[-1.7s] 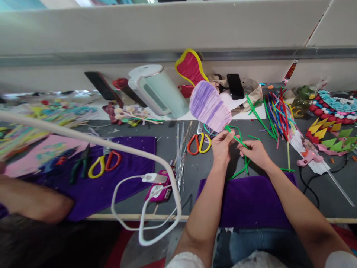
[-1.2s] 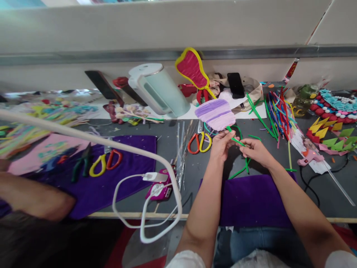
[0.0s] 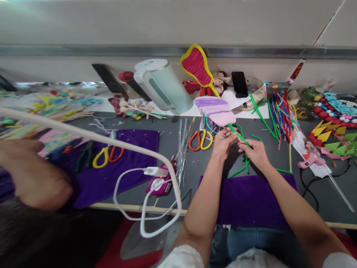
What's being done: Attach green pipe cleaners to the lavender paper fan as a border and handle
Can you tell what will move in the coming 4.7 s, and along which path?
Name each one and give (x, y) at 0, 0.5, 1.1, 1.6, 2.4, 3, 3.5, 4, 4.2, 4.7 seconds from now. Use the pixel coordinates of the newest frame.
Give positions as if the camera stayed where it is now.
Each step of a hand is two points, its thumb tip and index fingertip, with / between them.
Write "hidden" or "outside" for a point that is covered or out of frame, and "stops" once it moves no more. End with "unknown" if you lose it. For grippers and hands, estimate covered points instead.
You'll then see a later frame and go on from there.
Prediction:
lavender striped fan: (215, 111) (211, 105) (213, 109) (210, 106) (245, 107) (212, 104) (257, 125) (253, 121) (209, 109) (212, 115)
long green pipe cleaner: (259, 154) (251, 136) (248, 139) (247, 138) (253, 137) (250, 136) (248, 153) (256, 138) (259, 131) (256, 137)
left hand: (240, 134)/(235, 130) (237, 131)/(234, 128) (238, 131)/(235, 130) (236, 127)/(235, 131) (246, 135)/(245, 136) (239, 129)/(239, 133) (249, 138)/(250, 137) (250, 138)/(249, 138) (240, 129)/(238, 133) (238, 129)/(238, 131)
right hand: (239, 143)/(238, 147) (245, 138)/(245, 145) (240, 144)/(240, 145) (243, 141)/(240, 144) (244, 143)/(246, 148) (246, 141)/(248, 144) (247, 140)/(250, 145) unknown

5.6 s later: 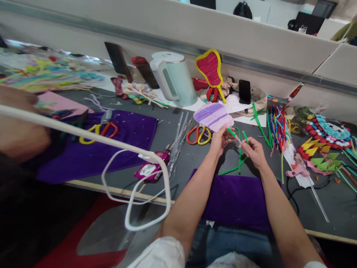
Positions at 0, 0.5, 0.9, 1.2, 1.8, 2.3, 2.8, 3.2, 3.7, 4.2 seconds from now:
lavender striped fan: (214, 117) (215, 115) (212, 113) (212, 111) (209, 110) (208, 109) (209, 108) (209, 108) (207, 112) (214, 118)
long green pipe cleaner: (247, 141) (246, 141) (246, 141) (245, 142) (241, 141) (240, 140) (240, 140) (239, 140) (253, 142) (255, 156)
left hand: (228, 125)/(233, 129) (228, 128)/(232, 129) (229, 127)/(231, 127) (229, 127)/(229, 127) (226, 126)/(228, 125) (227, 126)/(228, 126) (228, 127)/(229, 127) (229, 127)/(229, 126) (226, 125)/(227, 125) (233, 128)/(233, 129)

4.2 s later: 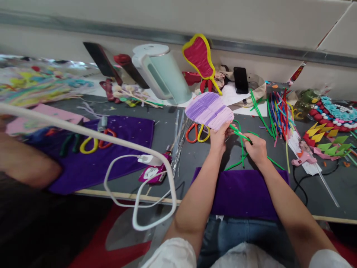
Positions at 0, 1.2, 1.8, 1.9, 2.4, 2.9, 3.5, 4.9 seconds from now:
lavender striped fan: (210, 112) (213, 112) (214, 110) (214, 110) (221, 107) (219, 109) (219, 106) (213, 107)
long green pipe cleaner: (258, 147) (249, 147) (250, 146) (250, 146) (252, 145) (251, 149) (251, 150) (265, 143)
left hand: (231, 121)/(231, 122) (231, 125)/(231, 125) (232, 125)/(232, 124) (231, 125)/(232, 124) (243, 132)/(238, 129) (242, 132)/(235, 129) (244, 134)/(236, 125) (237, 128)/(228, 116)
right hand: (244, 139)/(239, 137) (241, 137)/(238, 143) (240, 138)/(239, 142) (240, 138)/(240, 143) (242, 135)/(241, 143) (240, 138)/(238, 142) (239, 138)/(239, 142) (256, 133)/(250, 131)

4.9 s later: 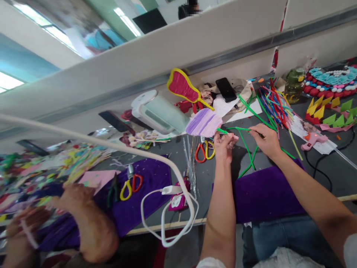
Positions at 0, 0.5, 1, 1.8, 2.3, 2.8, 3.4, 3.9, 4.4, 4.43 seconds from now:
lavender striped fan: (204, 124) (205, 118) (209, 116) (215, 120) (212, 123) (211, 125) (207, 124) (203, 122) (198, 123) (197, 124)
left hand: (233, 134)/(222, 125) (235, 133)/(227, 123) (231, 133)/(228, 123) (235, 134)/(232, 125) (236, 133)/(233, 124) (236, 134)/(232, 126) (238, 136)/(229, 125) (240, 135)/(229, 125) (237, 134)/(225, 125) (237, 134)/(225, 125)
right hand: (252, 131)/(246, 131) (249, 133)/(243, 132) (250, 136)/(245, 138) (249, 137)/(241, 139) (242, 142)/(234, 138) (243, 142)/(238, 144) (241, 145)/(240, 144) (246, 141)/(246, 141) stops

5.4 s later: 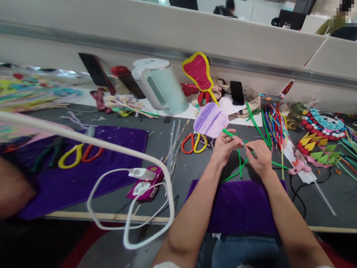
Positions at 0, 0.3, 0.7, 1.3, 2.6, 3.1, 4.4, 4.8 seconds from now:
lavender striped fan: (211, 121) (208, 119) (209, 115) (215, 124) (219, 125) (219, 124) (214, 123) (209, 119)
long green pipe cleaner: (268, 161) (268, 164) (257, 167) (252, 162) (269, 168) (261, 176) (290, 178) (292, 171)

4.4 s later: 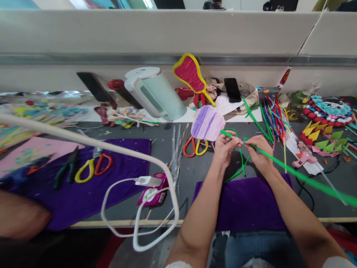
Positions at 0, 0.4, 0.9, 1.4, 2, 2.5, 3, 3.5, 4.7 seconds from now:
lavender striped fan: (209, 124) (203, 120) (202, 119) (213, 126) (211, 127) (202, 124) (203, 123) (204, 126) (200, 121)
long green pipe cleaner: (293, 172) (294, 165) (292, 141) (265, 185) (270, 191) (293, 138) (294, 153) (293, 166) (267, 146)
right hand: (247, 145)/(245, 146) (246, 145)/(245, 146) (244, 146)/(246, 147) (247, 148)/(240, 147) (247, 149)/(243, 149) (251, 141)/(251, 145) (249, 140)/(250, 144) (249, 141)/(251, 141) (247, 148)/(246, 149)

